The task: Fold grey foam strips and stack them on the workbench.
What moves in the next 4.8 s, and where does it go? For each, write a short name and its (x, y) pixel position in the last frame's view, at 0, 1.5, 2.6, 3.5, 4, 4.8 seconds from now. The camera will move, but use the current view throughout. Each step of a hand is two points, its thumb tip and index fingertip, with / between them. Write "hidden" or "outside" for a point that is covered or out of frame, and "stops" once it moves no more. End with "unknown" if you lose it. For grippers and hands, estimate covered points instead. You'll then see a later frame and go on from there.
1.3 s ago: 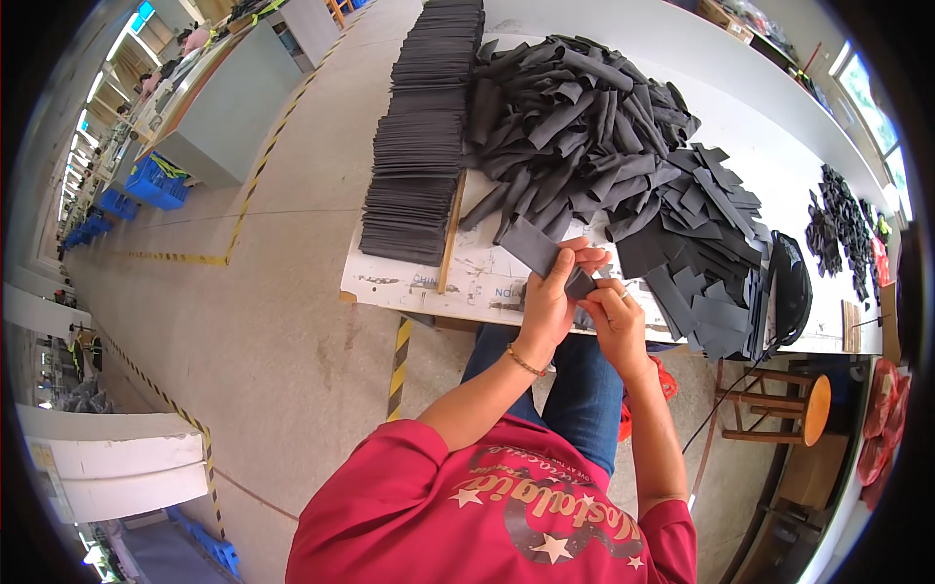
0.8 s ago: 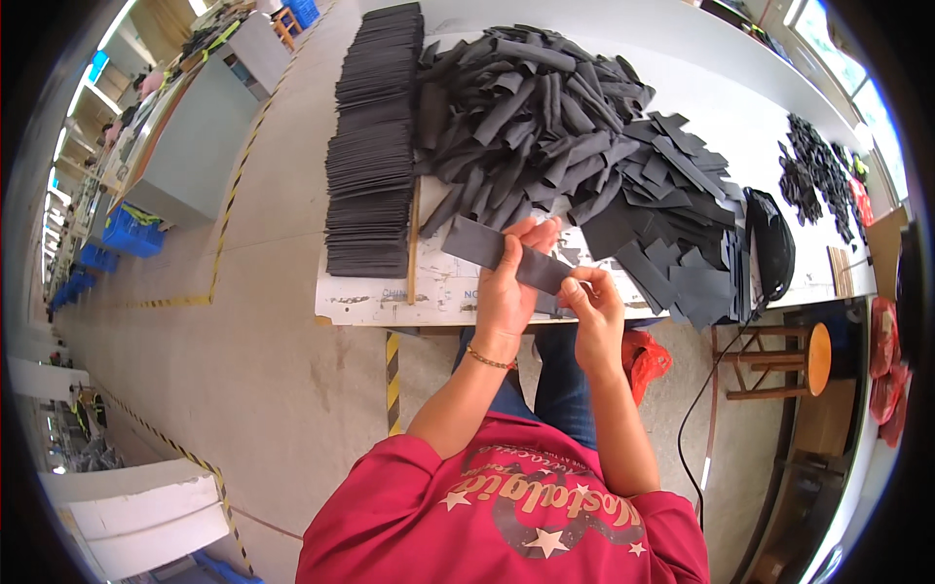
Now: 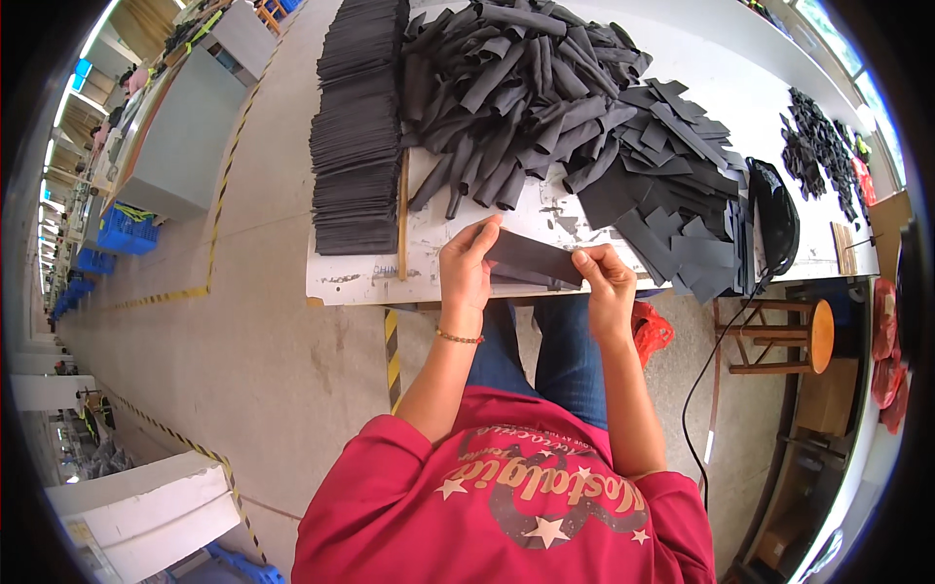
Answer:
grey fabric sleeve: (431, 182) (436, 151) (509, 214) (507, 214) (484, 199) (489, 205)
flat dark foam strip: hidden (697, 246) (560, 236) (570, 242) (574, 243) (571, 253)
left hand: (489, 226)/(495, 218) (450, 161)/(441, 164) (498, 187)/(521, 192) (516, 203)/(520, 197) (493, 196)/(498, 190) (495, 191)/(507, 195)
right hand: (578, 256)/(576, 261) (685, 258)/(691, 234) (536, 240)/(539, 234) (549, 239)/(547, 244) (567, 262)/(575, 230) (568, 273)/(576, 246)

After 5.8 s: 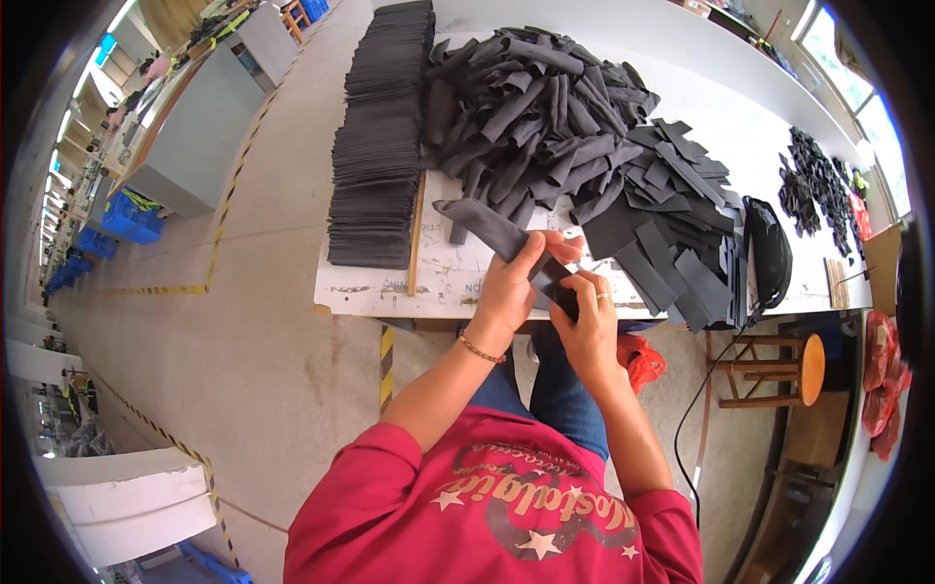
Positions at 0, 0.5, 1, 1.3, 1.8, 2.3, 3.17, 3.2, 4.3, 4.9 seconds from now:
grey fabric sleeve: (494, 234) (506, 251) (509, 252) (515, 268) (513, 263) (522, 307) (513, 313) (507, 305) (490, 263) (493, 262)
left hand: (537, 235)/(559, 238) (535, 243)/(561, 246) (548, 254)/(573, 257) (522, 237)/(545, 237) (523, 234)/(545, 238) (550, 316)/(553, 331) (539, 325)/(541, 343) (535, 314)/(541, 331) (504, 247)/(530, 249) (493, 243)/(522, 233)
right hand: (554, 304)/(567, 278) (556, 300)/(563, 287) (561, 295)/(564, 291) (565, 304)/(570, 299) (568, 311)/(575, 298) (590, 274)/(594, 264) (598, 278)/(609, 274) (593, 283)/(606, 277) (549, 308)/(550, 302) (542, 292)/(553, 290)

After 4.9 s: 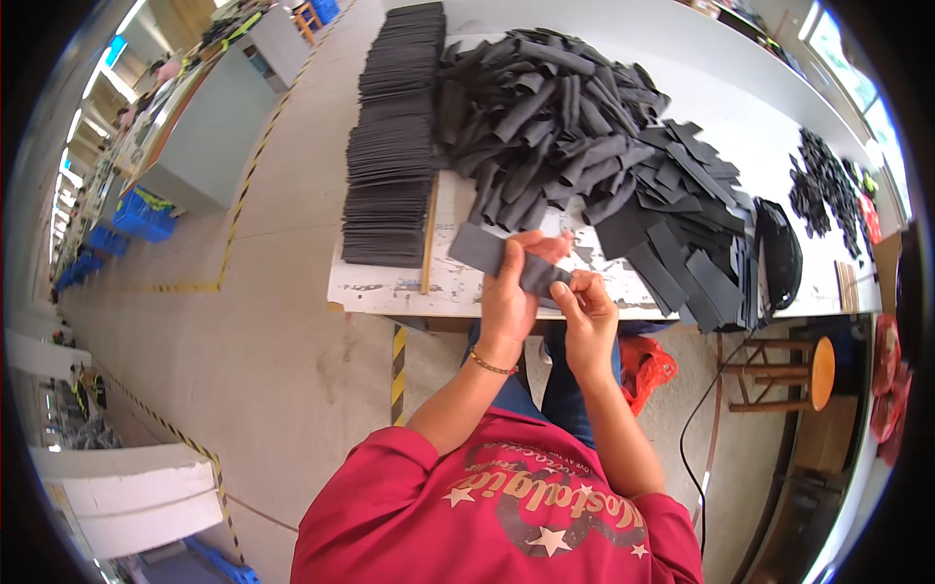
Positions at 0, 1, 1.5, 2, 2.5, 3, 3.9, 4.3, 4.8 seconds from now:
grey fabric sleeve: (508, 263) (567, 302) (551, 290) stops
grey fabric sleeve: (482, 194) (482, 194) (487, 200) (471, 197) (491, 223) (506, 232) (496, 238) (508, 241) (515, 245)
flat dark foam strip: hidden hidden hidden (666, 246) (663, 245) (589, 274) (578, 299) (580, 273) (602, 276)
left hand: (509, 244)/(538, 235) (426, 246)/(442, 239) (475, 198)/(467, 194) (468, 193)/(468, 199) (494, 227)/(502, 215) (508, 229)/(514, 226) (514, 236)/(517, 226) (519, 236)/(525, 225) (540, 250)/(540, 228)
right hand: (556, 294)/(567, 292) (594, 323)/(600, 330) (596, 298)/(613, 293) (661, 260)/(677, 255) (667, 236)/(673, 232) (578, 294)/(603, 285) (571, 321)/(585, 301) (578, 289)/(580, 261) (577, 283)/(577, 252)

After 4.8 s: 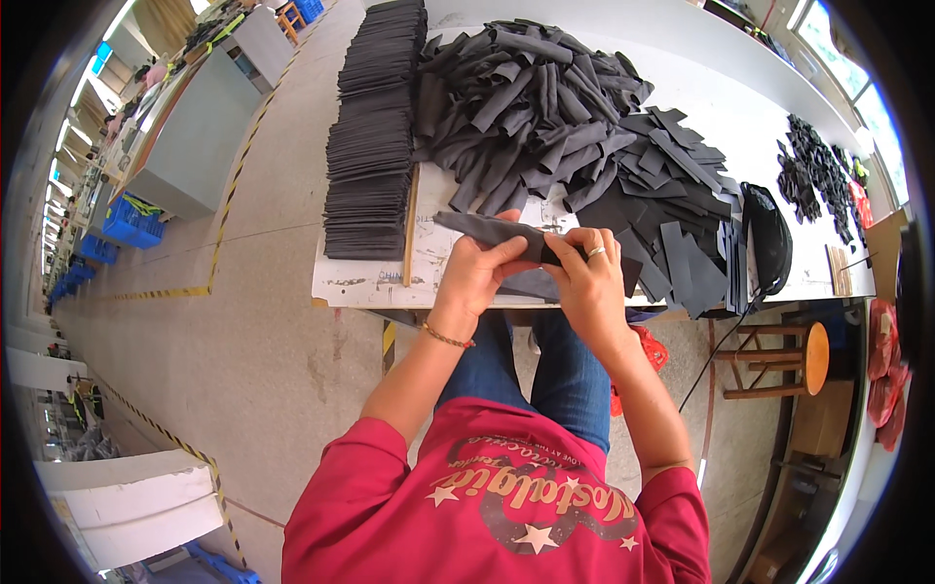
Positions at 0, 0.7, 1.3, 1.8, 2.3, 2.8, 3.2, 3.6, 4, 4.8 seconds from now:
grey fabric sleeve: (491, 234) (465, 238) (503, 239) (495, 244) (507, 248) (510, 248) (529, 244) (534, 251) stops
flat dark foam strip: (581, 261) (532, 277) hidden hidden hidden hidden hidden hidden hidden hidden
left hand: (518, 237)/(518, 216) (507, 233)/(533, 229) (515, 222)/(539, 215) (518, 232)/(543, 222) (469, 229)/(475, 221) (470, 228)/(480, 218) (477, 227)/(486, 217) (481, 220)/(489, 213) (481, 221)/(488, 210) (505, 245)/(509, 249)
right hand: (556, 269)/(555, 238) (537, 300)/(550, 278) (561, 291)/(566, 283) (555, 284)/(558, 277) (565, 284)/(565, 276) (568, 275)/(571, 270) (589, 244)/(584, 248) (570, 266)/(571, 257) (577, 272)/(581, 260) (571, 278)/(570, 272)

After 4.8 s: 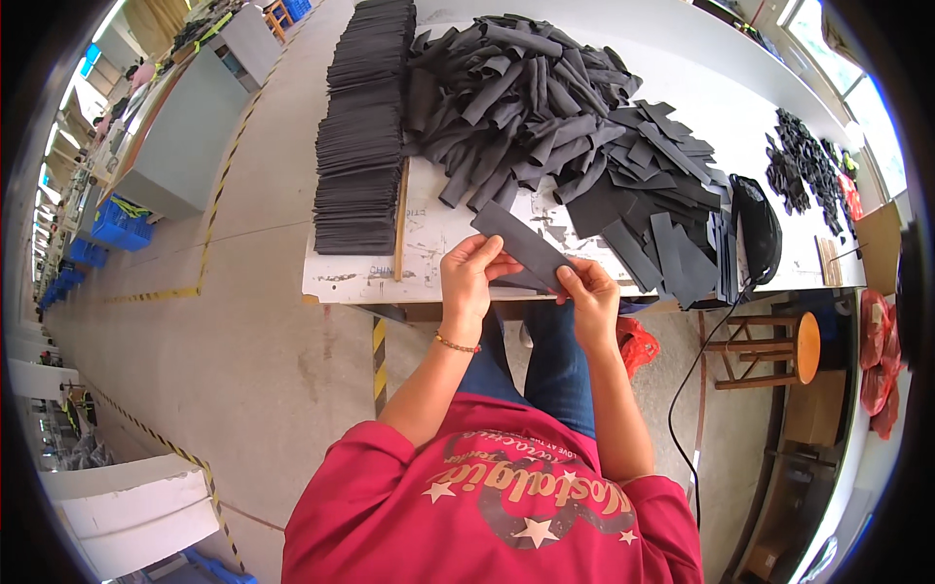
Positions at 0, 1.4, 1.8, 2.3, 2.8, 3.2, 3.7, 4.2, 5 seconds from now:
grey fabric sleeve: (523, 245) (516, 269) stops
grey fabric sleeve: (460, 180) (446, 194) (469, 207) (489, 214) (483, 216) (462, 232) (475, 238) (486, 241) (485, 241)
flat dark foam strip: (631, 254) (619, 249) (576, 240) (554, 267) (560, 256) (526, 272) (534, 269) hidden hidden
left hand: (498, 235)/(502, 240) (446, 194)/(447, 196) (463, 208)/(475, 205) (484, 217)/(496, 212) (504, 231)/(493, 213) (513, 231)/(534, 231) (511, 231)/(532, 229) (503, 224)/(527, 220) (509, 230)/(532, 226)
right hand: (564, 268)/(562, 262) (624, 267)/(623, 261) (572, 259)/(594, 236) (539, 274)/(541, 251) (536, 264)/(543, 234) (524, 285)/(531, 259) (546, 291)/(552, 278) (546, 281)/(551, 275) (539, 277)/(542, 273)

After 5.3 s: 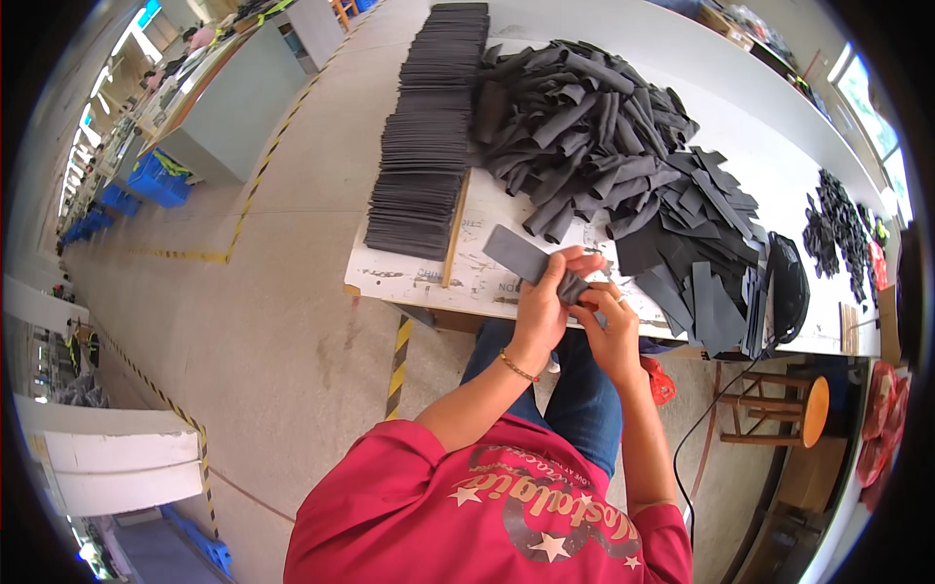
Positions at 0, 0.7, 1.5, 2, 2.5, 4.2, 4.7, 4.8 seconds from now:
grey fabric sleeve: (536, 263) (549, 275) (564, 294) stops
grey fabric sleeve: (548, 212) (548, 212) (548, 212) (544, 194) (530, 232) (537, 236) stops
flat dark foam strip: hidden hidden hidden (697, 279) (663, 274) (608, 285) (621, 288) (617, 286)
left hand: (556, 252)/(580, 251) (519, 238)/(529, 234) (487, 194)/(487, 191) (546, 205)/(535, 200) (518, 225)/(522, 226) (557, 242)/(554, 235) (559, 242)/(554, 228) (565, 249)/(554, 226)
right hand: (578, 305)/(584, 301) (589, 295)/(594, 296) (602, 299)/(604, 303) (697, 291)/(705, 293) (670, 259)/(678, 250) (604, 297)/(605, 270) stops

